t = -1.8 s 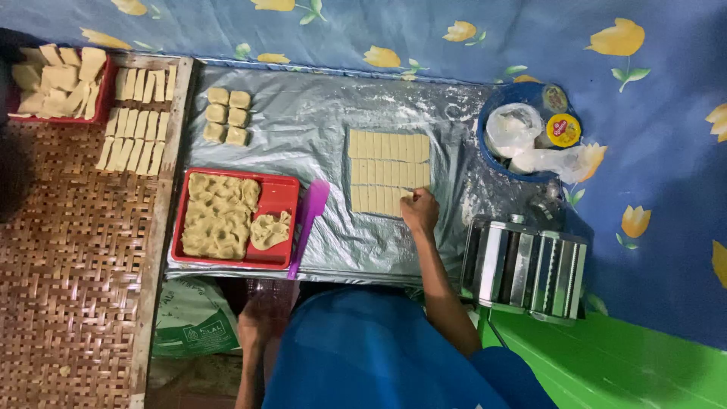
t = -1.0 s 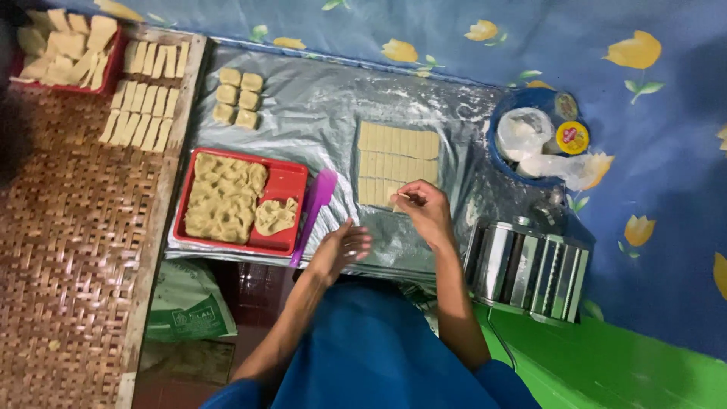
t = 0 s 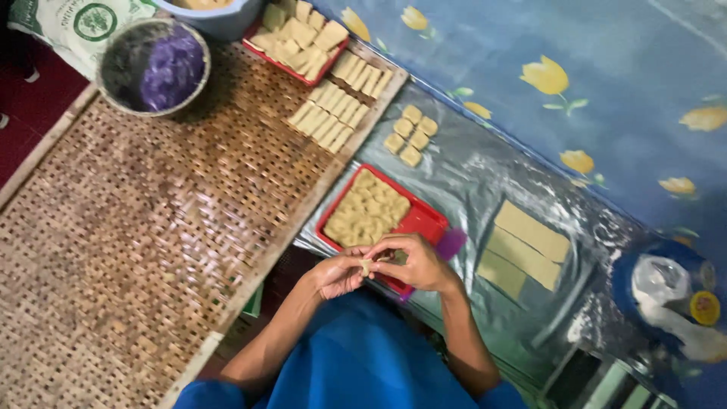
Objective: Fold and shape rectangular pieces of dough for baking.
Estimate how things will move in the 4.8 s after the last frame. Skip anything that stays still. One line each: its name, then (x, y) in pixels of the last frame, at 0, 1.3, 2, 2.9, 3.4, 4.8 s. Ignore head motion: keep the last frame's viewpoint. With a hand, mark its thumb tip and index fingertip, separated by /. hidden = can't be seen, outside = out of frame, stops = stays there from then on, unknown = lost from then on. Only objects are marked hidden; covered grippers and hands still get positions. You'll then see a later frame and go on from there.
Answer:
rectangular dough strip: (366, 267) (303, 209) (320, 168) stops
left hand: (369, 261)/(377, 254) (301, 211)/(310, 212) (313, 181)/(312, 185) (314, 183)/(310, 185) (302, 181)/(302, 178) (309, 171)/(307, 169)
right hand: (371, 269)/(368, 261) (311, 198)/(311, 194) (330, 161)/(328, 153) (329, 159)/(328, 156) (341, 157)/(345, 152) (326, 153)/(323, 150)

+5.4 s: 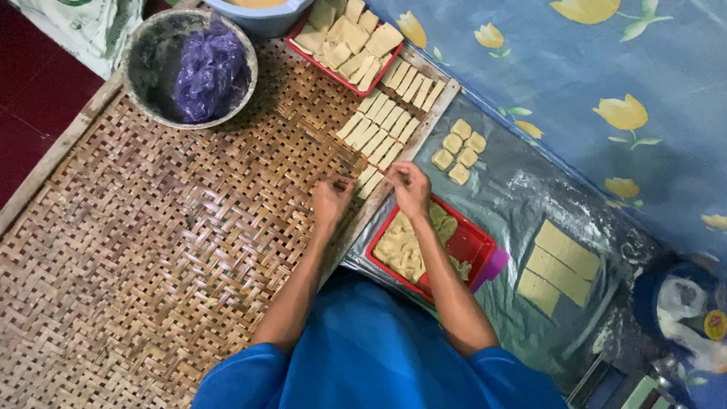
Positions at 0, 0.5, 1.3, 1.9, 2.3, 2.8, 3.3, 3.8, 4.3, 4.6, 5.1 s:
rectangular dough strip: (550, 302) (550, 302) (550, 302) (552, 302) (554, 301) (556, 301) (556, 305) (550, 310) (553, 315) (561, 320) (573, 325)
left hand: (354, 187)/(352, 187) (355, 187)/(355, 185) (399, 240)/(404, 240) (548, 305)/(553, 297) (550, 301)/(552, 290) (552, 299)/(553, 288) (547, 290)/(547, 280) (542, 294)/(546, 290) (546, 295)/(549, 292) (552, 297)/(556, 289) (558, 300)/(557, 298)
right hand: (390, 174)/(392, 165) (415, 217)/(417, 211) (512, 284)/(518, 274) (547, 303)/(554, 296) (550, 301)/(552, 296) (549, 297)/(551, 295) (549, 302)/(557, 299) (544, 309)/(550, 306) (544, 313)/(551, 309) (551, 320)/(554, 316) (562, 326)/(566, 321)

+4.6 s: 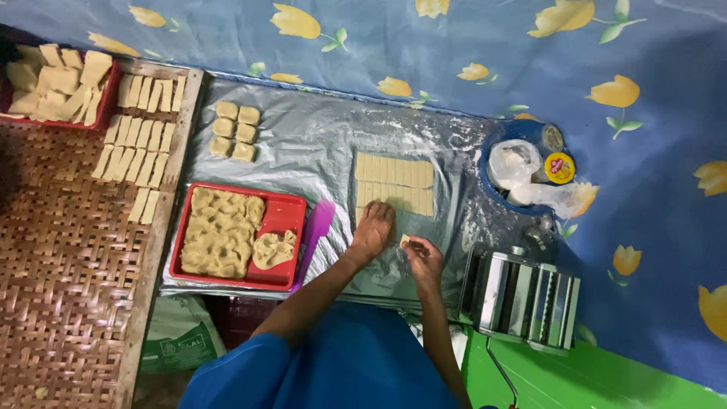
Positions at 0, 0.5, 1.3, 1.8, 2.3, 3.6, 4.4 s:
rectangular dough strip: (404, 241) (397, 242) (181, 253) (139, 239) (146, 209) (139, 207) (139, 207)
rectangular dough strip: hidden (382, 220) hidden hidden hidden hidden (99, 235)
left hand: (389, 223)/(394, 213) (393, 223)/(393, 221) (188, 221)/(221, 228) (136, 246)/(135, 236) (141, 224)/(135, 219) (124, 221)/(125, 221) (65, 211)/(129, 207)
right hand: (402, 245)/(409, 239) (398, 247)/(401, 240) (194, 260)/(191, 248) (159, 238)/(155, 228) (163, 200)/(156, 194) (144, 187)/(139, 181) (108, 226)/(101, 221)

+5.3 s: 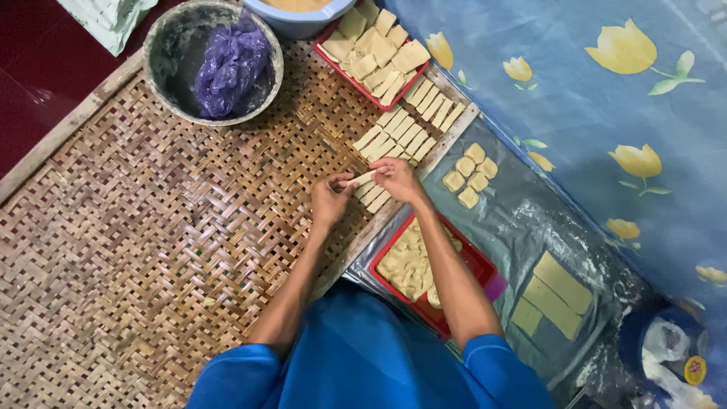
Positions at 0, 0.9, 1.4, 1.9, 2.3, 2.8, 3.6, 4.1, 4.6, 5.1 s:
rectangular dough strip: (534, 323) (534, 323) (534, 323) (534, 323) (534, 323) (534, 323) (534, 323) (534, 318) (570, 346) (584, 349)
left hand: (357, 186)/(351, 176) (355, 192)/(357, 187) (353, 190)/(357, 185) (355, 186)/(357, 184) (359, 195)/(365, 184) (418, 245)/(420, 238) (520, 327)/(522, 318) (521, 324)/(523, 319) (534, 329)/(533, 326) (536, 293)/(535, 295)
right hand: (377, 178)/(371, 166) (375, 174)/(374, 168) (395, 171)/(392, 165) (435, 218)/(434, 210) (454, 264)/(456, 256) (512, 320)/(518, 314) (514, 311)/(517, 312) (513, 313)/(514, 310) (550, 331)/(550, 327) (558, 339)/(562, 330)

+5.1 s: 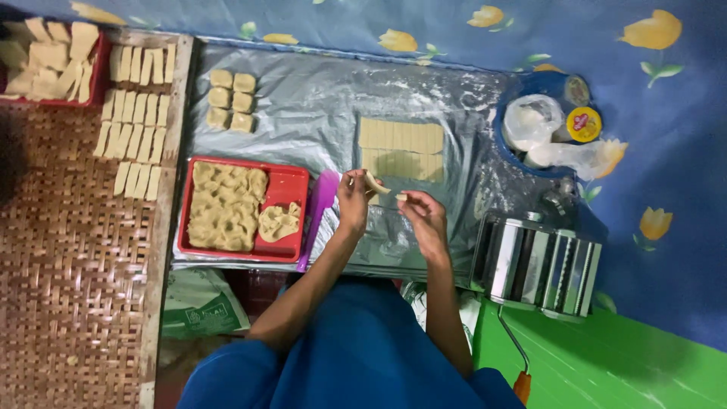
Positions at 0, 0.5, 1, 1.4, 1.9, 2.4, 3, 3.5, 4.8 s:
rectangular dough strip: (401, 198) (311, 194) (122, 202) (101, 184) (125, 178) (123, 178) (120, 186) stops
rectangular dough strip: (376, 183) hidden hidden hidden hidden hidden (54, 209) (61, 206) (115, 183)
left hand: (359, 171)/(364, 173) (312, 204)/(316, 200) (137, 214)/(143, 222) (105, 195)/(111, 198) (133, 193)/(138, 194) (126, 194)/(130, 197) (30, 210)/(30, 220) (57, 210)/(50, 182) (119, 197)/(117, 191)
right hand: (398, 202)/(403, 190) (325, 189)/(325, 191) (152, 189)/(155, 190) (127, 173)/(126, 169) (140, 168)/(138, 165) (139, 164)/(136, 164) (88, 212)/(79, 198) (85, 204)/(81, 188) (127, 169)/(122, 165)

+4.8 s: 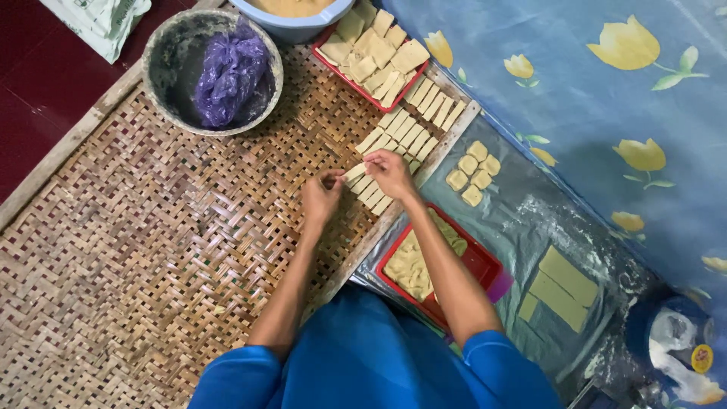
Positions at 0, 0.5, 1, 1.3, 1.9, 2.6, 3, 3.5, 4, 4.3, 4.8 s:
rectangular dough strip: (530, 308) (530, 308) (530, 308) (530, 308) (530, 308) (527, 305) (527, 304) (537, 328) (539, 339) (539, 342) (534, 343)
rectangular dough strip: (525, 304) (525, 304) (525, 304) (525, 304) (525, 304) (525, 304) (519, 297) (512, 287) (525, 295) (519, 288) (508, 303)
left hand: (344, 182)/(342, 174) (345, 180)/(343, 176) (344, 177)/(343, 174) (341, 177)/(338, 174) (421, 259)/(428, 260) (515, 328)/(515, 316) (526, 322)/(524, 308) (518, 294)/(511, 289) (528, 297)/(524, 291) (525, 295)/(520, 290) (503, 287)/(510, 276)
right hand: (368, 166)/(365, 158) (361, 163)/(361, 160) (403, 181)/(403, 173) (431, 218)/(433, 210) (505, 304)/(511, 297) (527, 304)/(533, 301) (527, 306)/(531, 302) (537, 332)/(539, 328) (542, 343)/(540, 337) (542, 345)/(540, 339) (524, 345)/(525, 340)

